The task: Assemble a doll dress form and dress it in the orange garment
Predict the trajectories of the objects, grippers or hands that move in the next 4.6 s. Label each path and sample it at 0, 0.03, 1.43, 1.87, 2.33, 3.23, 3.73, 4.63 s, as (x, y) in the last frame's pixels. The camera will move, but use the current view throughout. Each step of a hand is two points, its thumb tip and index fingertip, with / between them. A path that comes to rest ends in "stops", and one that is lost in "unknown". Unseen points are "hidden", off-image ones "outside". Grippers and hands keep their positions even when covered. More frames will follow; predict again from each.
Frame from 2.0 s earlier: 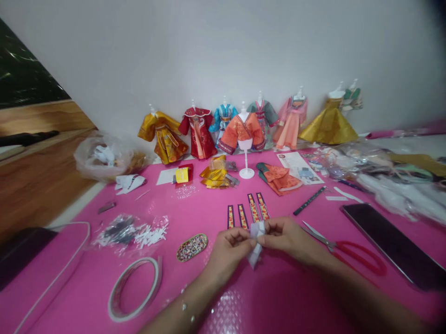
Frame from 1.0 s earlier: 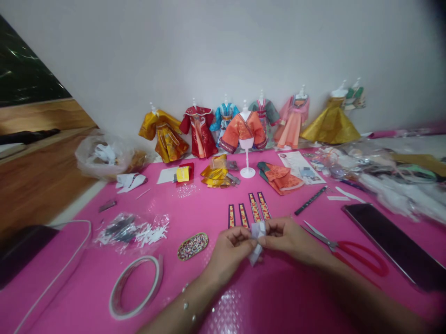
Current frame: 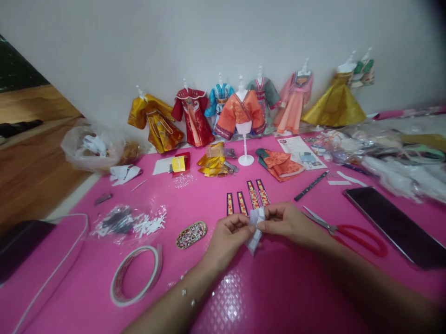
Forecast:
right hand: (255, 228)/(263, 230) (255, 228)/(263, 230) (262, 222)/(257, 226) (262, 223)/(259, 230) (263, 224)/(261, 230) (257, 219)/(261, 226) (256, 221)/(266, 228) (255, 224)/(266, 231)

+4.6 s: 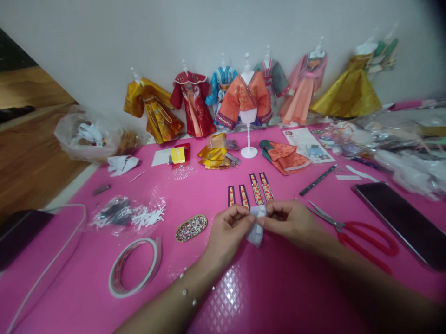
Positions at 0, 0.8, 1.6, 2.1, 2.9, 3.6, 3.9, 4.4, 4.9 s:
left hand: (258, 217)/(251, 222) (259, 219)/(256, 220) (259, 217)/(256, 218) (259, 218)/(258, 218) (262, 222)/(261, 221) (265, 225)/(264, 224) (267, 226)/(264, 225) (257, 218)/(256, 216) (257, 219)/(256, 218)
right hand: (258, 219)/(269, 227) (260, 224)/(265, 227) (258, 226)/(263, 230) (261, 221)/(265, 224) (261, 223)/(264, 226) (262, 226)/(266, 230) (263, 227)/(266, 230) (261, 218)/(260, 216) (264, 217)/(263, 225)

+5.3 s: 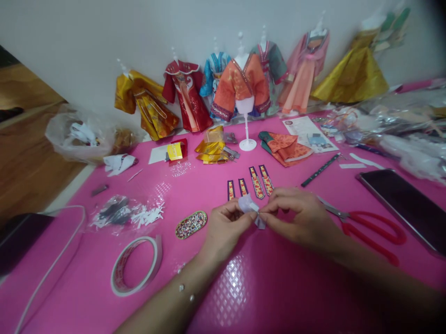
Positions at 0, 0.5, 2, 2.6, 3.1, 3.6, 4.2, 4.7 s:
lavender fabric sash: (252, 211) (252, 210) (264, 229) (254, 230) (255, 231) (259, 236) (255, 235) (257, 232)
white tape backing scrap: hidden hidden (251, 192) (251, 201) (247, 204) hidden hidden hidden
left hand: (257, 214)/(256, 216) (258, 215)/(258, 214) (266, 226)/(263, 221) (245, 202)/(247, 201) (243, 204)/(243, 210) (260, 219)/(262, 221) (148, 206)/(141, 208) (156, 204)/(163, 205)
right hand: (263, 212)/(267, 222) (269, 212)/(269, 219) (265, 195)/(256, 199) (263, 202)/(257, 208) (261, 201)/(253, 208) (263, 198)/(254, 200) (260, 202)/(251, 204) (263, 200)/(253, 201)

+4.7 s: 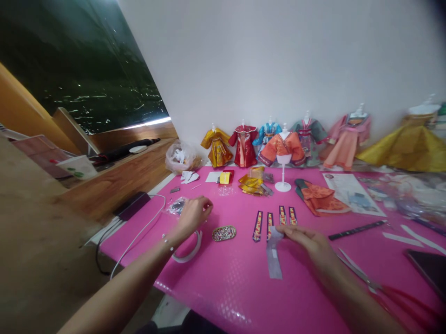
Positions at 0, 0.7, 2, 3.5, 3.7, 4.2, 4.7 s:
lavender fabric sash: (274, 251) (280, 245) (274, 245) (273, 246) (272, 243) (264, 231) (267, 234)
left hand: (210, 207)/(213, 209) (283, 237)/(278, 239) (280, 245)/(274, 246) (278, 247)/(275, 247) (275, 240)/(272, 242) (268, 228)/(267, 234) (274, 235)/(269, 239)
right hand: (283, 228)/(276, 228) (284, 225)/(274, 225) (276, 243)/(280, 247) (273, 247)/(279, 251) (276, 236)/(277, 242) (303, 219)/(304, 222) (280, 238)/(277, 243)

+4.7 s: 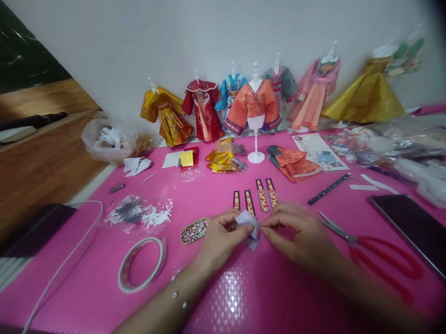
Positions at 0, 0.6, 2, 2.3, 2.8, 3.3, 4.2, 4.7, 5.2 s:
lavender fabric sash: (249, 226) (250, 229) (251, 228) (250, 225) (260, 238) (261, 242) (264, 233) stops
white tape backing scrap: hidden hidden (261, 226) (267, 220) (257, 205) (257, 211) hidden hidden hidden
left hand: (258, 226)/(252, 232) (257, 230)/(255, 236) (259, 229)/(254, 233) (254, 222)/(252, 229) (268, 238)/(259, 241) (249, 219)/(250, 221) (241, 219)/(245, 223) (212, 216)/(215, 217) (147, 218)/(152, 223)
right hand: (265, 226)/(262, 233) (263, 227)/(262, 237) (268, 227)/(268, 235) (274, 219)/(277, 226) (263, 226)/(261, 212) (264, 236)/(261, 218) (268, 215)/(270, 202) stops

